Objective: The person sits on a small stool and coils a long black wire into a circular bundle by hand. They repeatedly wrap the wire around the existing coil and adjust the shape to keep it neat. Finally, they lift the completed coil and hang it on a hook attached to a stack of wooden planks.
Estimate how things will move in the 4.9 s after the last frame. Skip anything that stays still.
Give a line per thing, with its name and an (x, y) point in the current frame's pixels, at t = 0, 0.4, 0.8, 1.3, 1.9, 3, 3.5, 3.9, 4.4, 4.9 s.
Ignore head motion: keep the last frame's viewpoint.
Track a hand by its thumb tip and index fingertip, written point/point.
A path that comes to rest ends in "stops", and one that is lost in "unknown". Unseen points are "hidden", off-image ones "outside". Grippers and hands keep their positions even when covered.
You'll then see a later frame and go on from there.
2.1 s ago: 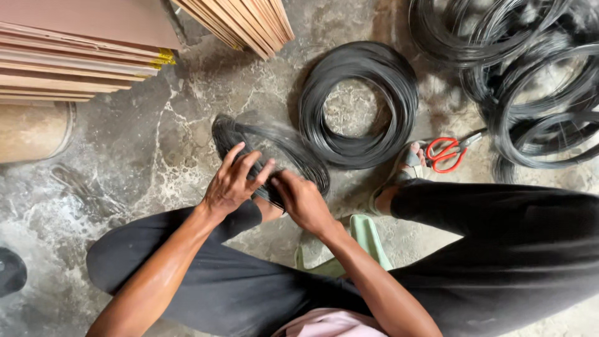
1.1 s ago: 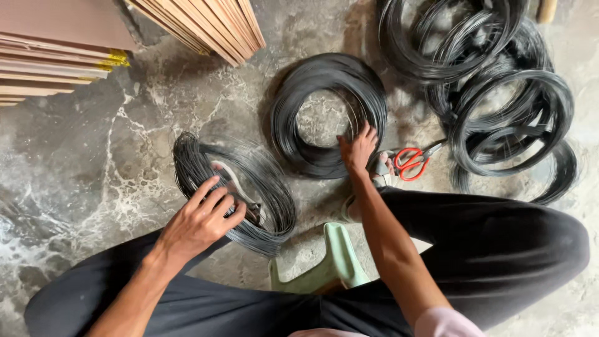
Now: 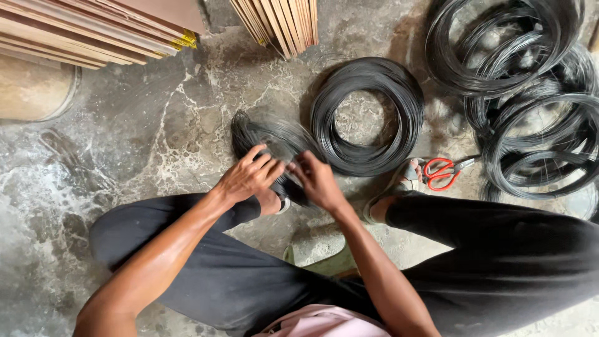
loose coil of black wire: (276, 157) (285, 160) (281, 149) (291, 138) (283, 148) (296, 134) (322, 125) (337, 124) (324, 135) (306, 138)
left hand: (277, 168)/(278, 166) (276, 165)/(280, 160) (279, 160)/(280, 160) (284, 145)/(283, 147) (285, 159)/(292, 153) (296, 147)/(299, 145) (323, 137)/(324, 137) (350, 127)/(366, 120) (338, 135)/(338, 129) (310, 145)/(309, 147)
right hand: (289, 166)/(292, 162) (286, 176)/(285, 171) (376, 132)/(400, 117) (385, 125)/(392, 125) (295, 168)/(292, 155) (381, 125)/(399, 112) (383, 116)/(390, 118) (360, 124)/(361, 122) (343, 147)/(336, 143) (375, 132)/(396, 120)

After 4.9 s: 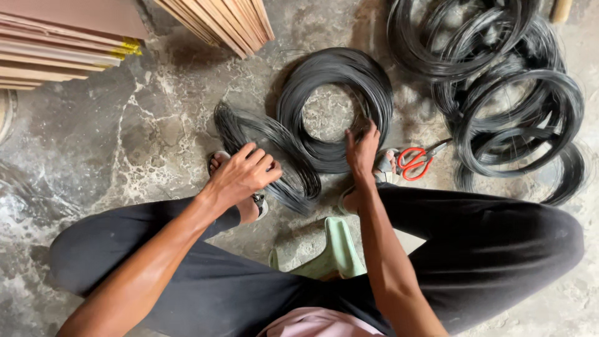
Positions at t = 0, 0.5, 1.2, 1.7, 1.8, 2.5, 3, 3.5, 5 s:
loose coil of black wire: (268, 157) (248, 175) (259, 241) (248, 223) (250, 210) (259, 160) (266, 170) (264, 171) (245, 200)
left hand: (272, 165)/(272, 167) (251, 178)/(257, 174) (252, 192)/(235, 183) (242, 196)/(217, 186) (243, 188)/(223, 173) (262, 175)/(257, 157) (270, 178)/(275, 161) (266, 176)/(262, 170) (247, 185)/(224, 176)
right hand: (345, 134)/(365, 120) (257, 235)/(272, 214) (208, 272)/(230, 257) (359, 161)/(422, 156) (355, 138)/(410, 126) (349, 113)/(359, 106) (276, 154)/(275, 158) (278, 175)/(278, 173) (353, 133)/(371, 114)

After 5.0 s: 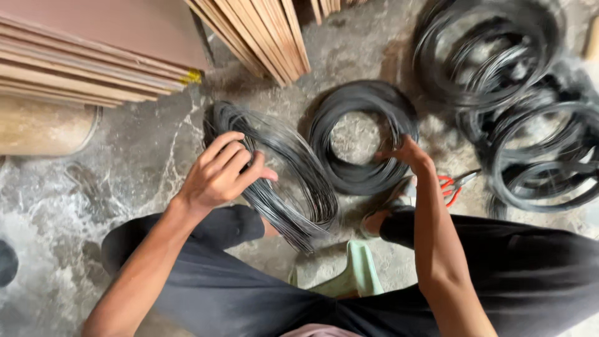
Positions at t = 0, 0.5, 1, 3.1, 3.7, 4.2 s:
loose coil of black wire: (273, 176) (289, 171) (293, 169) outside outside outside
left hand: (276, 164)/(259, 155) (294, 155)/(280, 145) (310, 144)/(296, 134) unknown
right hand: (377, 152)/(395, 137) (392, 131)/(394, 135) (308, 192)/(317, 156) unknown

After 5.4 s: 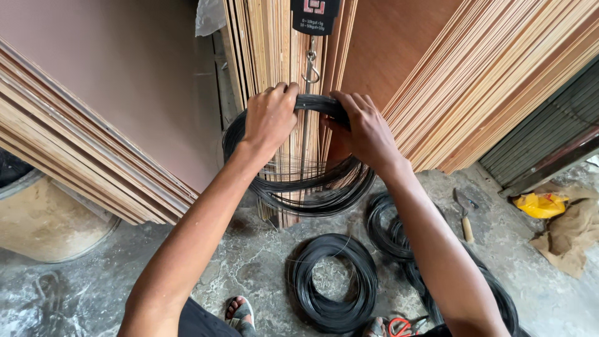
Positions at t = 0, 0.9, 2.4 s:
loose coil of black wire: (301, 155) (304, 142) (299, 141)
left hand: (283, 106)/(295, 92) (302, 103)/(289, 56) (278, 74)/(285, 43)
right hand: (327, 127)/(331, 93) (320, 114)/(340, 70) (320, 99)/(335, 92)

